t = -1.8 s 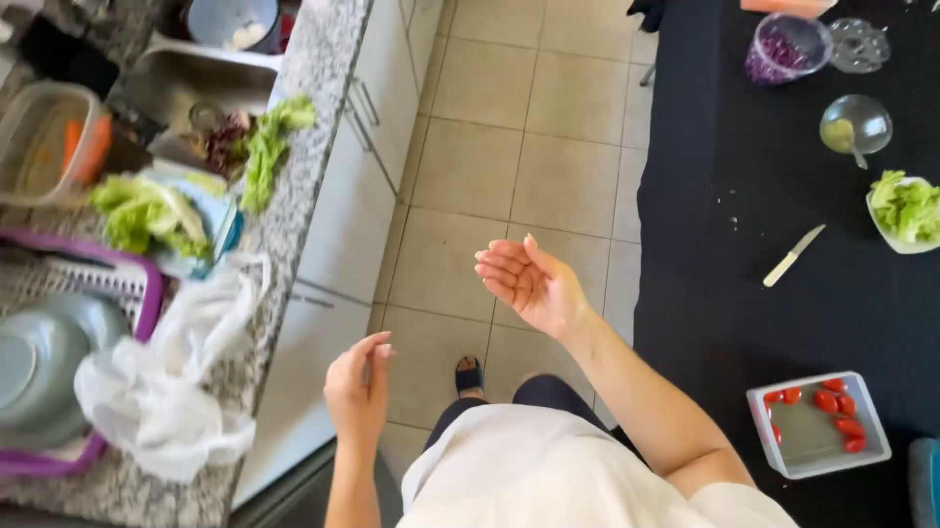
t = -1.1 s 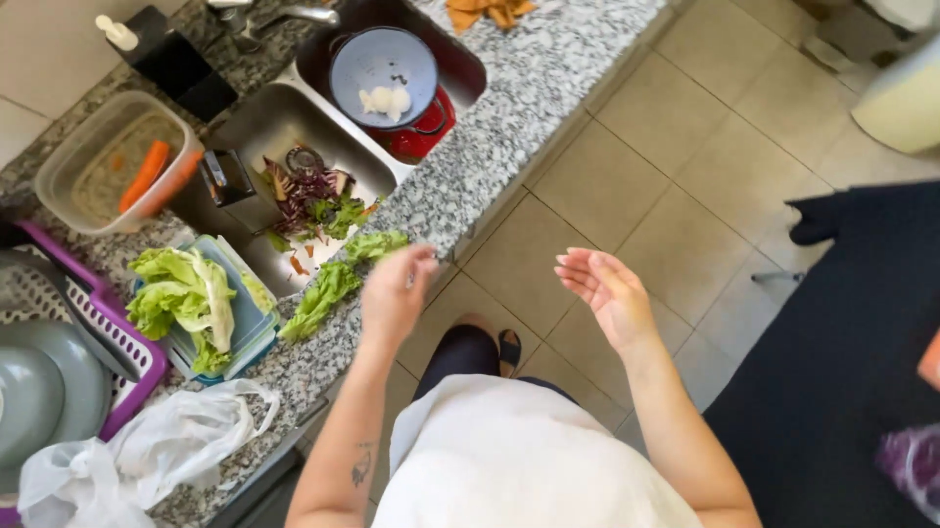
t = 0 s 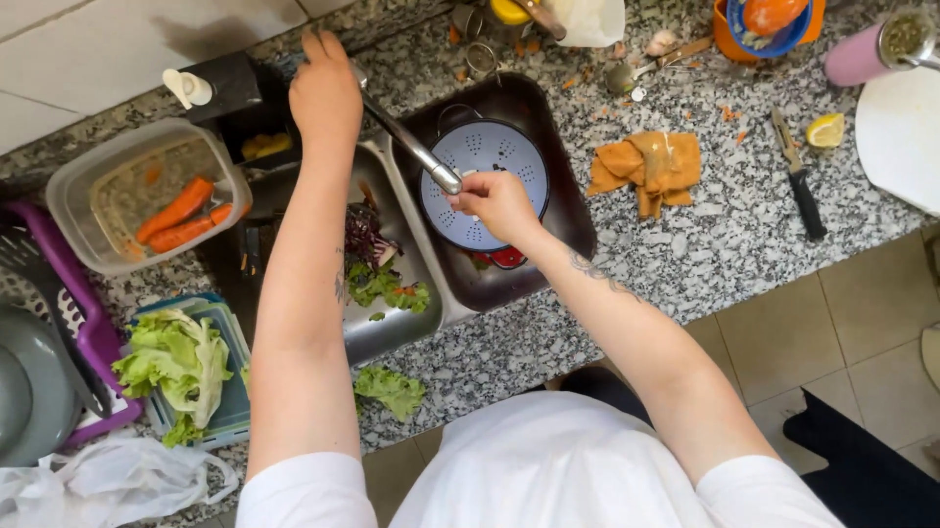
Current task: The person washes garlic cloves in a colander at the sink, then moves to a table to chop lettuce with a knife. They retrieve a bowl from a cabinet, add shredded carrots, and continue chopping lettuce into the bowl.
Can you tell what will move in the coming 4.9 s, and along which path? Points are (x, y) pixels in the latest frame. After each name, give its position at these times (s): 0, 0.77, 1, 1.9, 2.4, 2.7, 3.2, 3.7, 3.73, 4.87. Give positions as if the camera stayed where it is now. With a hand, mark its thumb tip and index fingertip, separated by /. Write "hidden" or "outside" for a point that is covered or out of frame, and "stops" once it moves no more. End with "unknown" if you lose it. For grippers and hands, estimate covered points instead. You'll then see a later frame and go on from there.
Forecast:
orange cloth: (646, 169) (646, 169) (646, 169) (635, 158) (592, 249) (633, 240) (630, 240) (646, 232) stops
left hand: (333, 67)/(320, 35) (336, 71)/(320, 34) (336, 70)/(320, 33) (484, 279)/(481, 272) (610, 229)/(580, 205) (649, 247)/(624, 186) (655, 261)/(672, 217) (470, 470)/(466, 458) (457, 482)/(453, 470) outside
right hand: (452, 198)/(450, 201) (461, 201)/(463, 194) (454, 199)/(460, 191) (644, 177)/(639, 177) (611, 250)/(614, 237) (648, 284)/(667, 275) (702, 423)/(725, 411) (601, 395)/(593, 380) (591, 398)/(582, 384) (319, 469)/(312, 470)

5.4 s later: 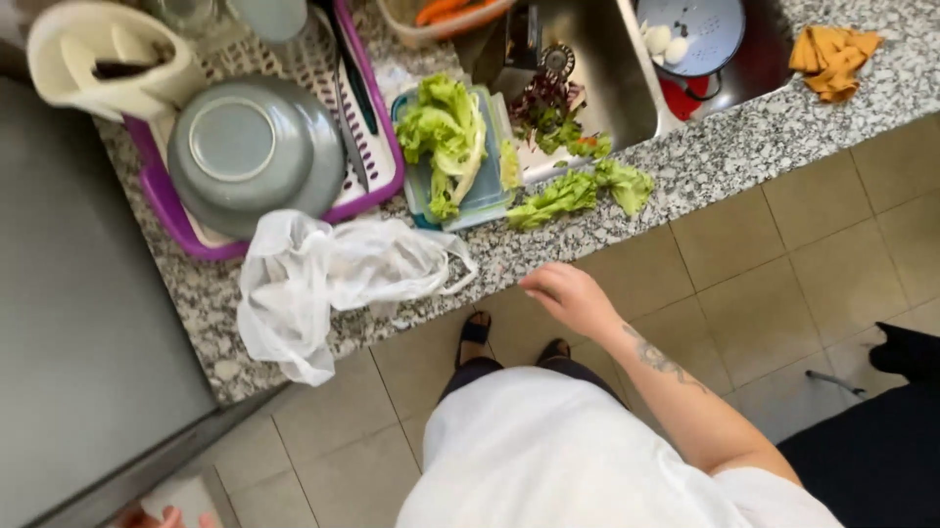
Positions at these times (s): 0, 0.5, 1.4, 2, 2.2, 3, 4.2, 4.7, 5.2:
right hand: (528, 292)/(524, 286) (581, 343)/(579, 337) outside outside outside outside outside outside outside

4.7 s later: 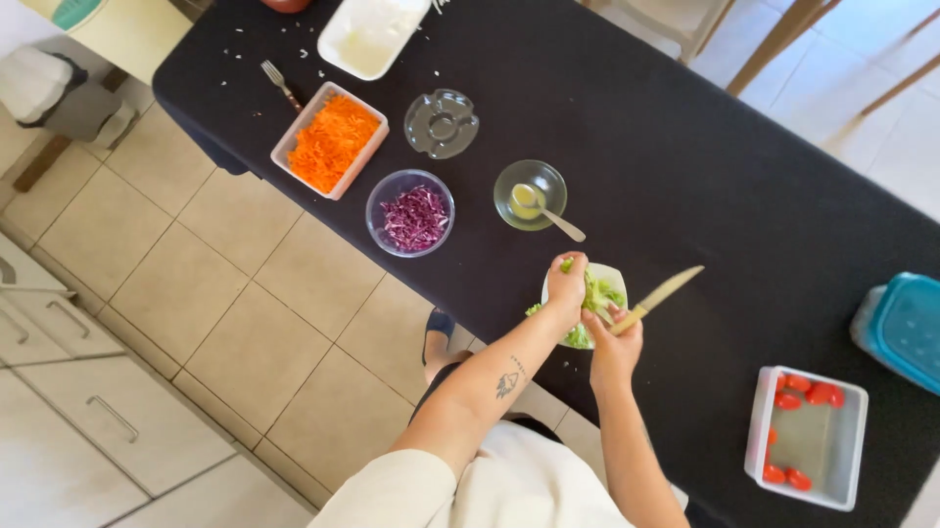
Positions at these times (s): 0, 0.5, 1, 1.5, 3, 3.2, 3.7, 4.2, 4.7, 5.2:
cream-handled knife: (654, 299) (646, 267) (668, 294) (589, 300) (587, 282) (623, 271) (573, 278) (637, 279) (641, 293) (641, 293)
bunch of cut lettuce: (586, 301) (586, 314) (563, 315) (565, 319) (557, 306) (532, 300) (566, 304) (593, 298) (560, 292) (560, 292)
left hand: (590, 261)/(585, 259) (619, 292)/(612, 291) (563, 264)/(553, 267) (550, 335)/(544, 319) (566, 297)/(559, 299) (541, 282)/(531, 287) (549, 319)/(564, 284) (595, 306)/(591, 281) (561, 291)/(592, 265) (314, 405)/(317, 430)
right hand: (587, 311)/(616, 319) (590, 310)/(620, 305) (619, 323)/(641, 318) (562, 342)/(588, 330) (557, 320)/(578, 325) (597, 309)/(614, 300) (575, 318)/(586, 301) (601, 316)/(618, 298) (646, 329)/(666, 317) (377, 273)/(382, 266)

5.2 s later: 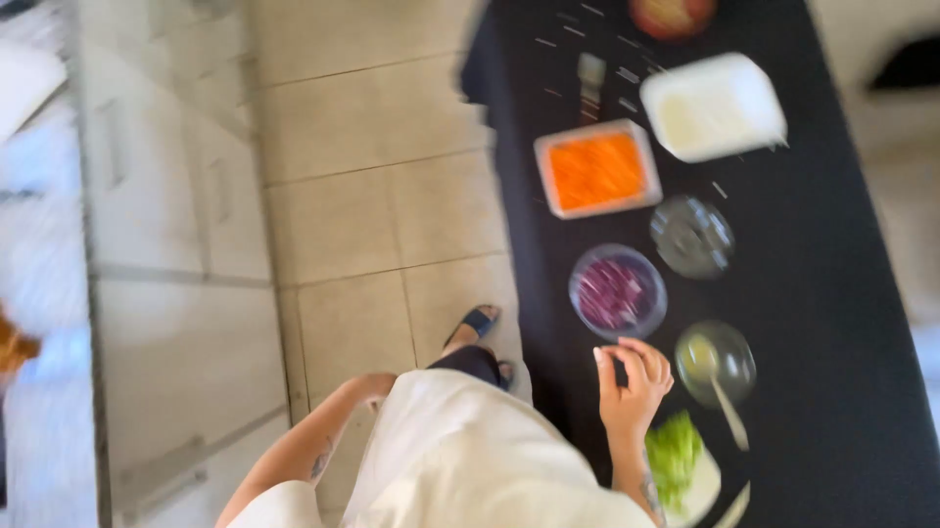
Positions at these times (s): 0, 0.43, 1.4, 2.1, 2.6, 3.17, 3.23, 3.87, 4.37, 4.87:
left hand: (418, 364)/(396, 376) (347, 500)/(363, 496) (226, 165)/(235, 175) outside outside outside outside outside outside outside
right hand: (601, 357)/(611, 356) (392, 332)/(389, 337) (356, 71)/(349, 76) outside outside outside outside outside outside outside

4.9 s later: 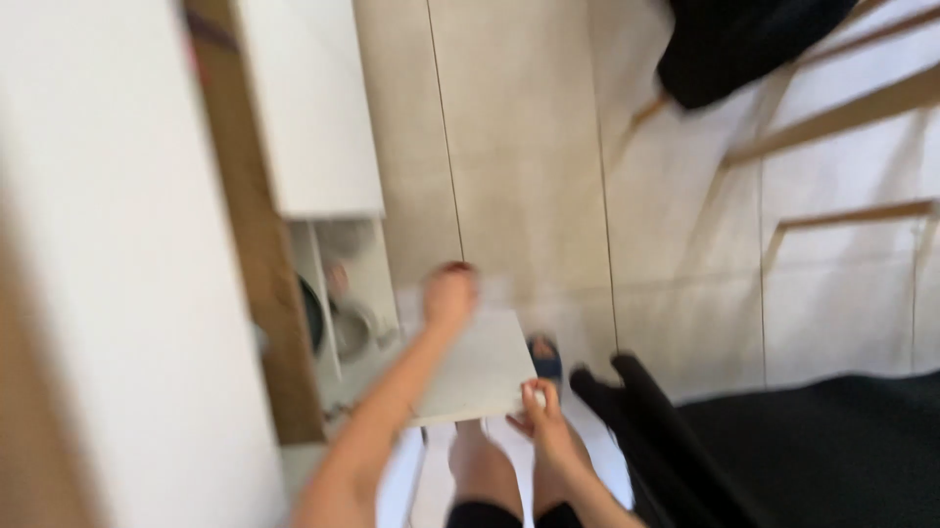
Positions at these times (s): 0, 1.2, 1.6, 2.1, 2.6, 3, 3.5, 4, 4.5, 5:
small terracotta bowl: (454, 282) outside outside outside outside outside outside outside outside outside
left hand: (466, 295)/(459, 292) outside outside outside outside outside outside outside outside outside
right hand: (525, 384)/(522, 381) outside outside outside outside outside outside outside outside outside

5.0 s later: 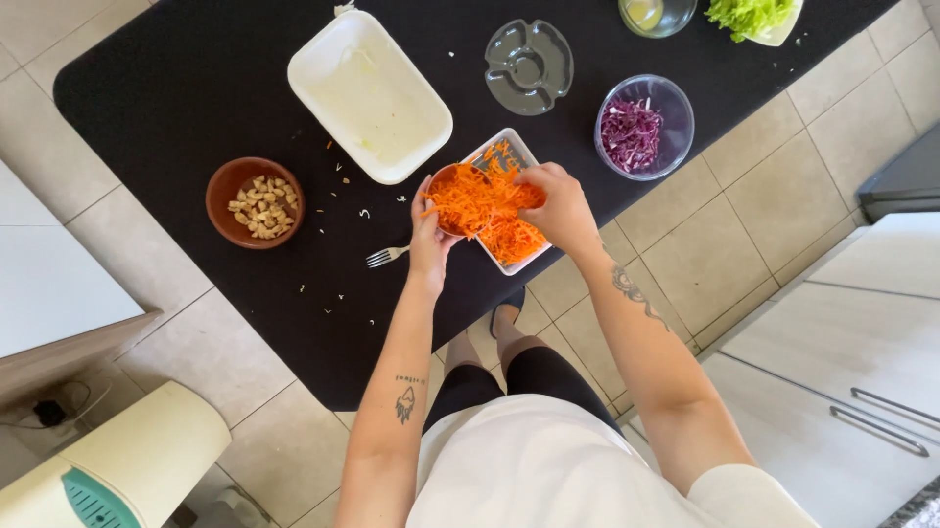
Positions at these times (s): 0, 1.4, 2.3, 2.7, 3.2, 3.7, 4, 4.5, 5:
small terracotta bowl: (460, 201) (465, 212) (495, 199) (640, 136) (688, 102) (750, 74) (793, 62) (821, 53) (824, 55)
portion of shredded carrots: (468, 199) (467, 209) (493, 198) (633, 137) (664, 119) (681, 116) (675, 117) stops
left hand: (431, 199)/(429, 178) (435, 208)/(434, 188) (470, 191)/(459, 175) (628, 110)/(595, 107) (637, 120)/(616, 124) (660, 135)/(667, 113) (650, 153)/(660, 131) (661, 156)/(677, 122) (655, 135)/(669, 109)
right hand: (519, 214)/(515, 182) (520, 210)/(511, 183) (536, 191)/(527, 180) (676, 126)/(651, 108) (694, 131)/(695, 98) (763, 98)/(782, 55) (822, 69)/(832, 41) (869, 56)/(863, 40) (874, 57)/(866, 42)

